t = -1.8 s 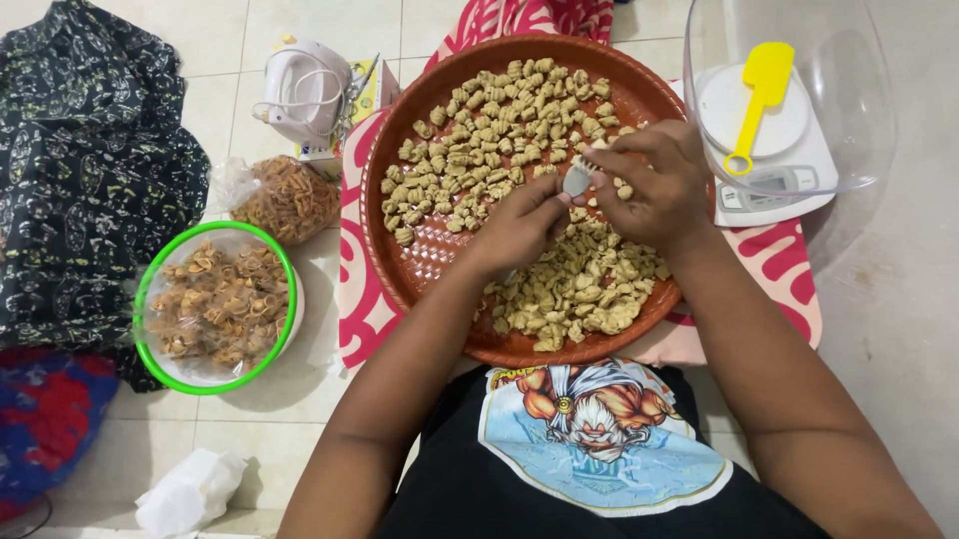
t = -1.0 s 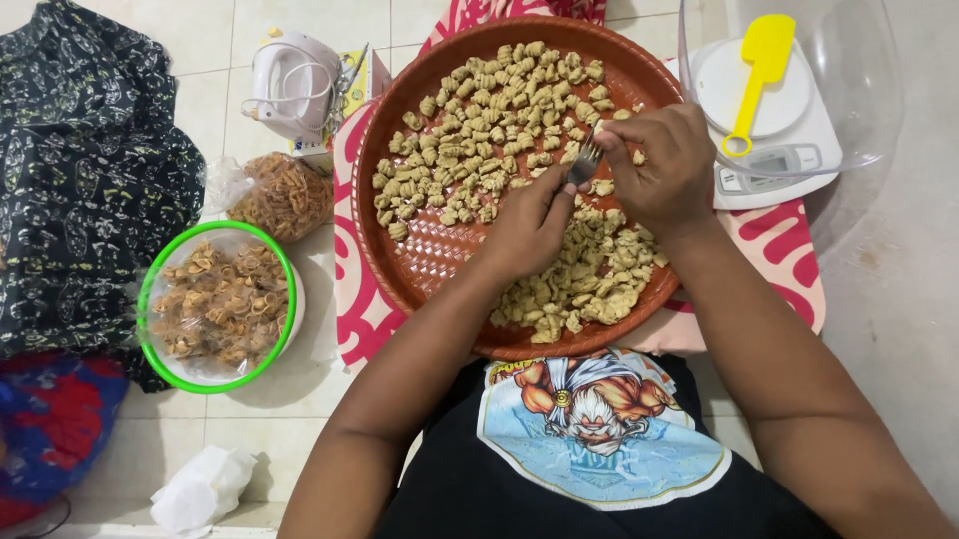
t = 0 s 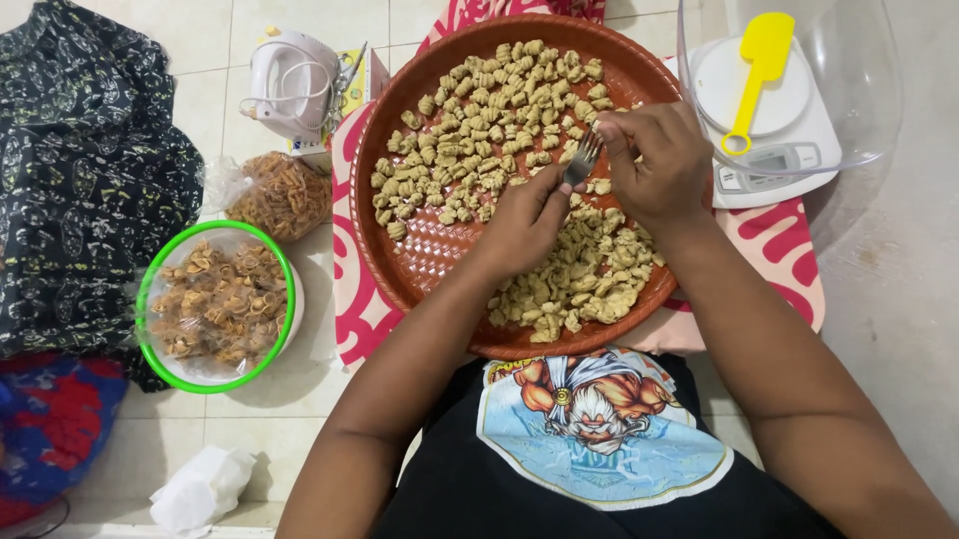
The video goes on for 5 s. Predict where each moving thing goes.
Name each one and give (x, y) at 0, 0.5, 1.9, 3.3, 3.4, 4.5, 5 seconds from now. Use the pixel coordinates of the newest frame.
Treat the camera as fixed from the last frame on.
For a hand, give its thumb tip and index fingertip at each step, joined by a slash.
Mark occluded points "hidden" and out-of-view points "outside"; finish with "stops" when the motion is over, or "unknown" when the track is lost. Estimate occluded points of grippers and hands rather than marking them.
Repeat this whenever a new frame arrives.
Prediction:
metal fork: (578, 166) (577, 166) (457, 117) (465, 122) (467, 122) (475, 122) (481, 126)
small ridged dough piece: (596, 127) hidden (579, 156) hidden hidden hidden hidden
left hand: (558, 188)/(580, 193) (559, 188)/(578, 197) (467, 141)/(487, 125) (471, 145)/(489, 127) (474, 145)/(492, 129) (480, 146)/(500, 133) (486, 150)/(504, 134)
right hand: (601, 123)/(603, 117) (603, 126)/(601, 110) (592, 163)/(586, 146) (577, 212)/(566, 197) (576, 216)/(569, 202) (565, 276)/(563, 255) (578, 289)/(573, 269)

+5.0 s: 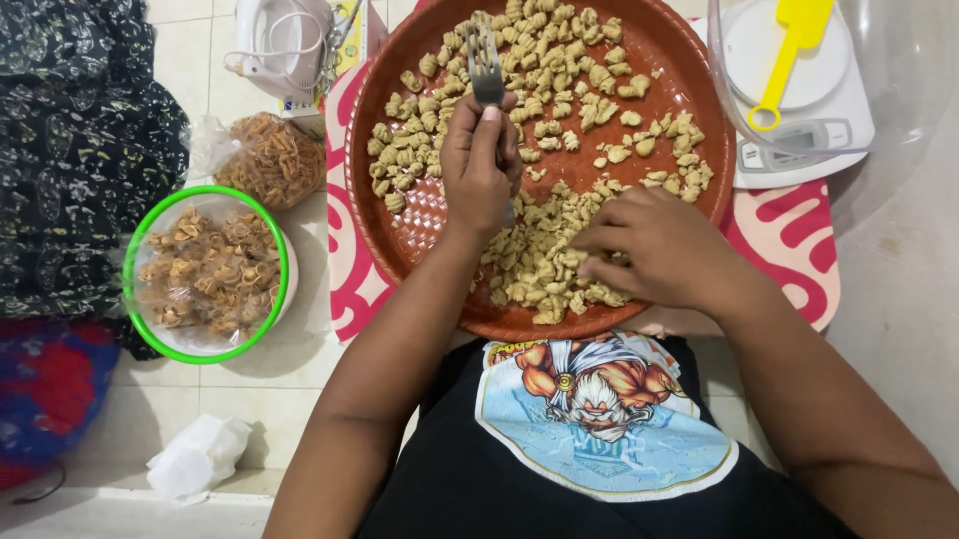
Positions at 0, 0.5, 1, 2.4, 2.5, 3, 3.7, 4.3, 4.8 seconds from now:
metal fork: (489, 85) (511, 97) (512, 97) (535, 103) (541, 102) (534, 106) (535, 110) (555, 123) (541, 121)
pale lump of dough: hidden hidden (602, 232) (582, 129) (581, 137) (578, 137) (580, 136) (583, 142) (585, 133)
left hand: (493, 113)/(513, 95) (513, 122)/(535, 106) (512, 123)/(534, 106) (567, 148)/(556, 119) (560, 141)/(560, 134) (551, 136)/(556, 139) (563, 139)/(560, 128) (572, 147)/(573, 140) (566, 141)/(566, 135)
right hand: (586, 266)/(581, 245) (583, 259)/(595, 240) (622, 243)/(599, 217) (584, 143)/(586, 130) (581, 138)/(578, 133) (580, 142)/(588, 110) (587, 143)/(597, 130) (600, 139)/(594, 137) (587, 145)/(593, 118)

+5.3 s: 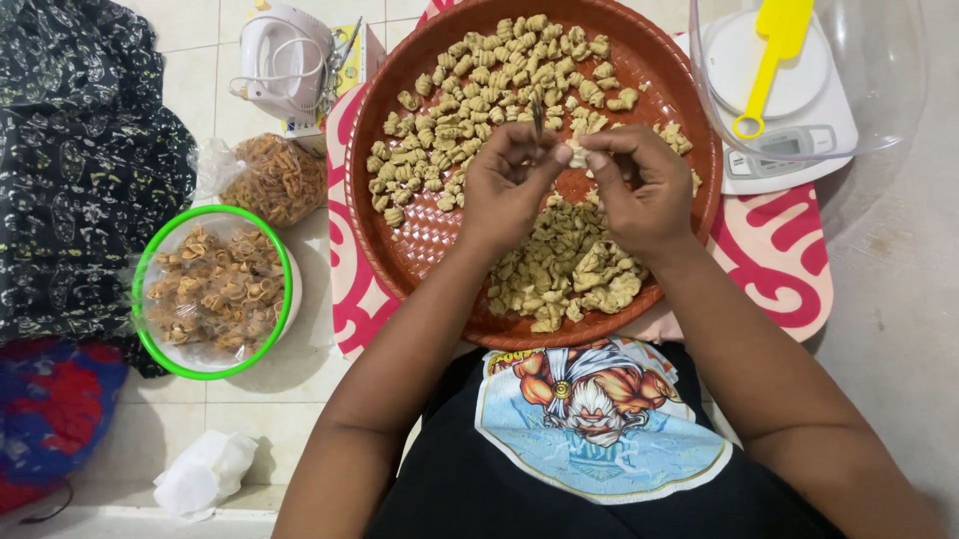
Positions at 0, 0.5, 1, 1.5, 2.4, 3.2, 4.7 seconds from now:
metal fork: (538, 124) (538, 132) (538, 144) (539, 147) (516, 138) (523, 136) (530, 160)
left hand: (563, 154)/(552, 138) (561, 153)/(562, 142) (562, 162)/(571, 148) (545, 145)/(553, 133) (548, 151)/(559, 150) (550, 144)/(551, 131) (572, 154)/(555, 174)
right hand: (594, 150)/(583, 139) (581, 143)/(585, 135) (598, 151)/(588, 152) (570, 154)/(576, 138) (586, 151)/(597, 132) (587, 145)/(589, 126) (605, 137)/(593, 137)

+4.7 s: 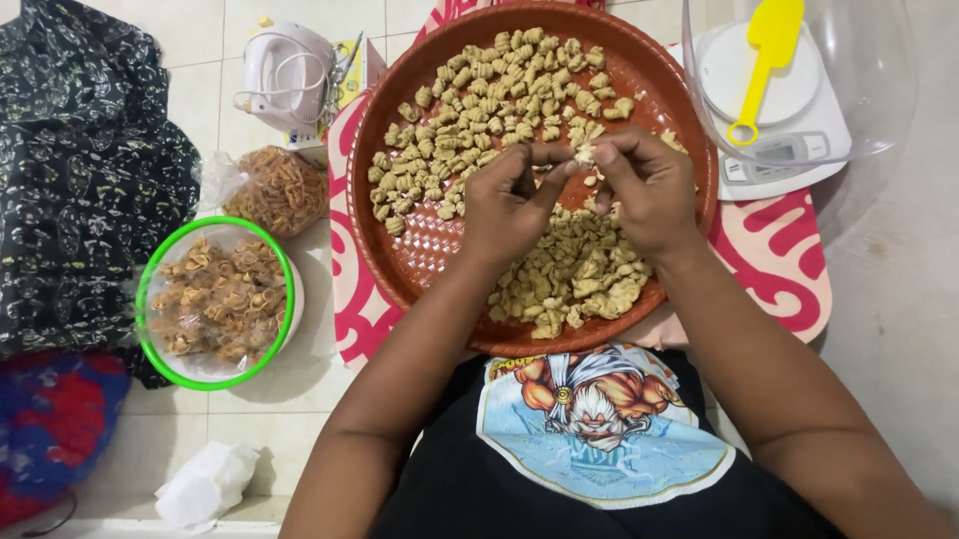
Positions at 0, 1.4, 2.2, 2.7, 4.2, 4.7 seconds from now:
metal fork: (527, 168) (511, 176) (499, 165) (510, 151) (523, 191) (518, 183)
pale lump of dough: (584, 154) (586, 170) (572, 146) (581, 157) (598, 188) (577, 151)
left hand: (569, 161)/(553, 181) (566, 178)/(572, 170) (556, 153)/(556, 136) (562, 158)/(567, 152) (585, 194)/(591, 168) (563, 157)/(563, 137)
right hand: (601, 144)/(590, 144) (606, 160)/(598, 167) (580, 150)/(577, 139) (596, 156)/(588, 147) (603, 164)/(596, 172) (586, 156)/(568, 154)

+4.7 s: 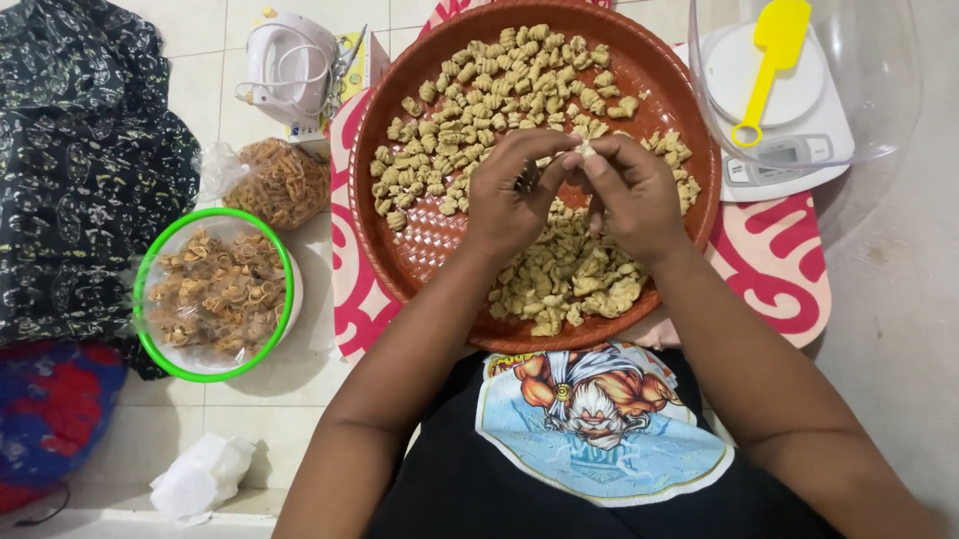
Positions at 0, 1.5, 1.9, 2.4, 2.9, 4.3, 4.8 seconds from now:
metal fork: (526, 180) (519, 166) (540, 192) (578, 209) hidden (584, 224) (593, 231)
pale lump of dough: (586, 150) (577, 162) (585, 177) hidden hidden (602, 205) (620, 227)
left hand: (572, 155)/(573, 136) (565, 169)/(569, 154) (574, 182)/(584, 183) (586, 192)/(597, 148) (577, 196)/(589, 178) (602, 233)/(599, 241) (610, 236)/(600, 244)
right hand: (594, 155)/(576, 153) (587, 162)/(584, 143) (626, 150)/(614, 146) (661, 125)/(646, 145) (677, 125)/(650, 139) (610, 229)/(590, 204) (629, 216)/(615, 213)

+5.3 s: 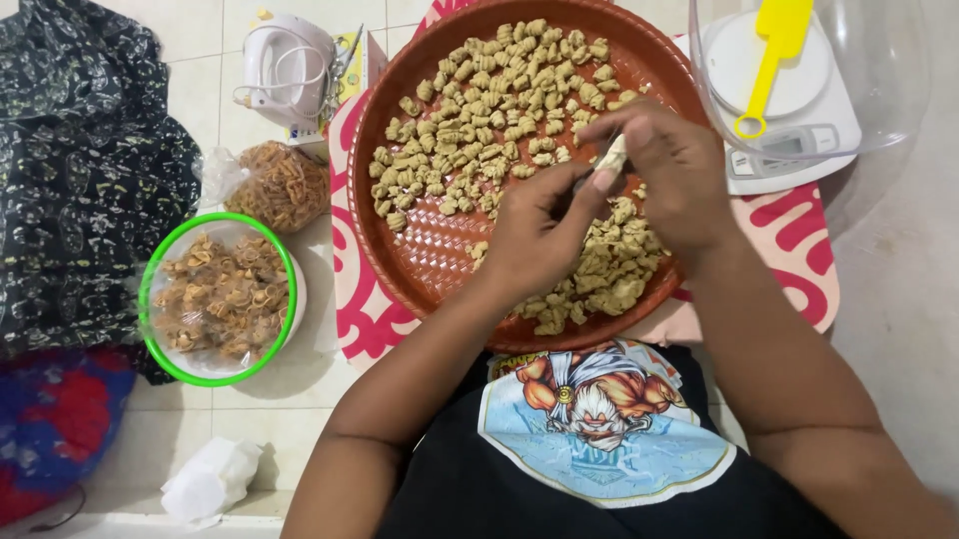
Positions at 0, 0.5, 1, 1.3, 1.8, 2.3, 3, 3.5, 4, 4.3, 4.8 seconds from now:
metal fork: (596, 172) (581, 149) (575, 140) (572, 150) (571, 148) (565, 156) (575, 144) (570, 163) stops
pale lump of dough: (611, 156) (591, 136) (579, 124) (572, 127) (572, 132) (567, 138) (582, 124) (567, 138) (581, 147) stops
left hand: (603, 184)/(611, 203) (583, 161)/(611, 159) (568, 156)/(595, 129) (560, 157)/(583, 118) (572, 165)/(599, 184) (552, 163)/(592, 184) (567, 168)/(608, 185) (537, 156)/(596, 185) (568, 170)/(609, 196) (568, 177)/(606, 175) (559, 176)/(602, 185)
right hand: (635, 128)/(591, 138) (625, 94)/(551, 138) (631, 91)/(543, 151) (591, 110)/(520, 139) (584, 105)/(525, 147) (602, 101)/(518, 135) (563, 110)/(532, 149) (586, 113)/(508, 160) (589, 160)/(535, 145) (590, 164)/(542, 140) (567, 164)/(531, 155)

